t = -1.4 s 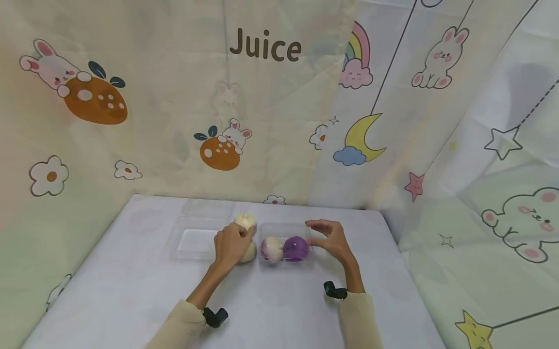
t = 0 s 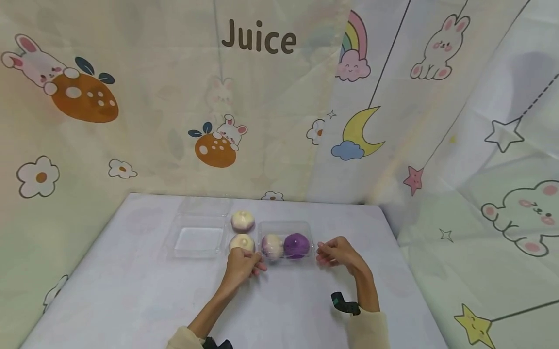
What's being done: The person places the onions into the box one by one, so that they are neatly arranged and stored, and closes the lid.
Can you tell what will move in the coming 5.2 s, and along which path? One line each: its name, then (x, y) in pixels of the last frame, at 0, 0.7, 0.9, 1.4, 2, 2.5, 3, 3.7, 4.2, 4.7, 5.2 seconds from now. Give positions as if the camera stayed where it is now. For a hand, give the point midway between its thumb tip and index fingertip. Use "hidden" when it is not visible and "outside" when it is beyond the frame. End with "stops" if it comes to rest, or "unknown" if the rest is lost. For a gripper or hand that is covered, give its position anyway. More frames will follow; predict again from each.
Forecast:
right hand: (319, 251) (314, 260) (315, 261) (315, 262) (316, 263) (316, 262) (316, 262) (318, 261) (318, 256) stops

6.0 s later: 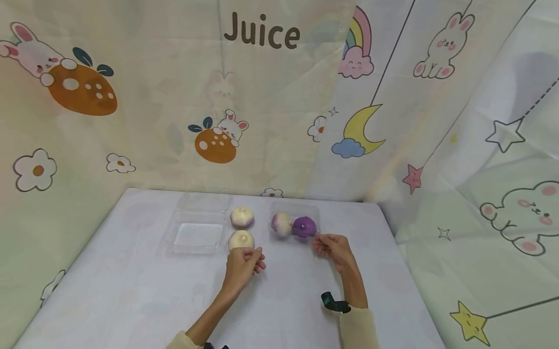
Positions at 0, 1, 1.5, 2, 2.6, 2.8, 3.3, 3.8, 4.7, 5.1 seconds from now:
left hand: (263, 256) (182, 212) (162, 215) (165, 223) (166, 227) stops
right hand: (320, 239) (323, 235) (336, 227) (338, 217) (316, 214) (308, 215) (288, 216) (267, 225) (251, 237) (246, 239)

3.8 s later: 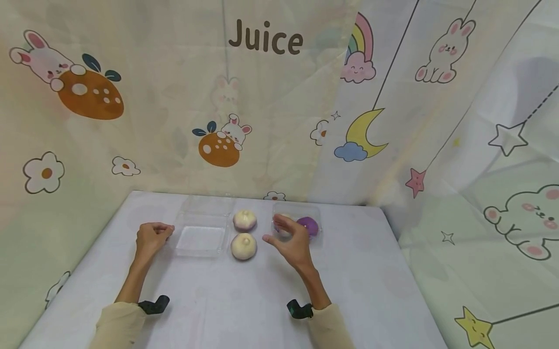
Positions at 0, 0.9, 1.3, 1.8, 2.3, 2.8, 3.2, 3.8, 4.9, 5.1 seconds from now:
white onion with a purple base: (244, 246) (244, 246) (244, 246) (243, 247) (245, 246) (245, 246) (244, 242) (243, 239) (237, 235) (235, 235)
right hand: (270, 228) (254, 239) (249, 242) (247, 244) (246, 246) (246, 246) (246, 243) (244, 240) (239, 236) (237, 235)

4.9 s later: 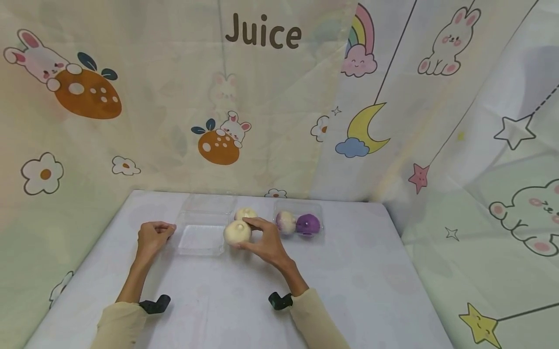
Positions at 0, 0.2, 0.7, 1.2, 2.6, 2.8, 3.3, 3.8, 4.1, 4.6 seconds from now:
white onion with a purple base: (238, 234) (236, 233) (229, 233) (222, 232) (205, 230) (203, 230) (199, 231) (196, 231) stops
right hand: (240, 234) (238, 234) (230, 233) (222, 231) (206, 229) (204, 229) (200, 232) (196, 231) stops

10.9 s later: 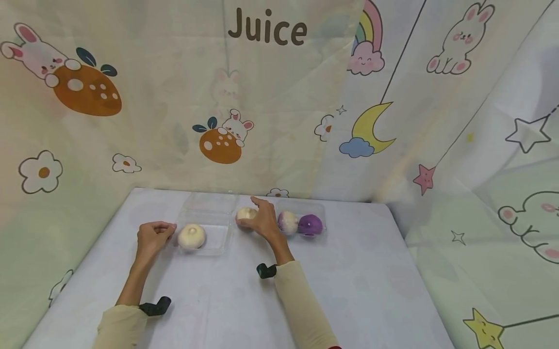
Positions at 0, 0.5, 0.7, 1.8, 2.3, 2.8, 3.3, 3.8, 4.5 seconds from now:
white onion with a purple base: (246, 218) (246, 218) (247, 219) (246, 218) (248, 214) (248, 213) (245, 213) (238, 215) (230, 221)
right hand: (245, 209) (247, 214) (247, 216) (247, 215) (248, 212) (248, 211) (244, 211) (237, 214) (228, 220)

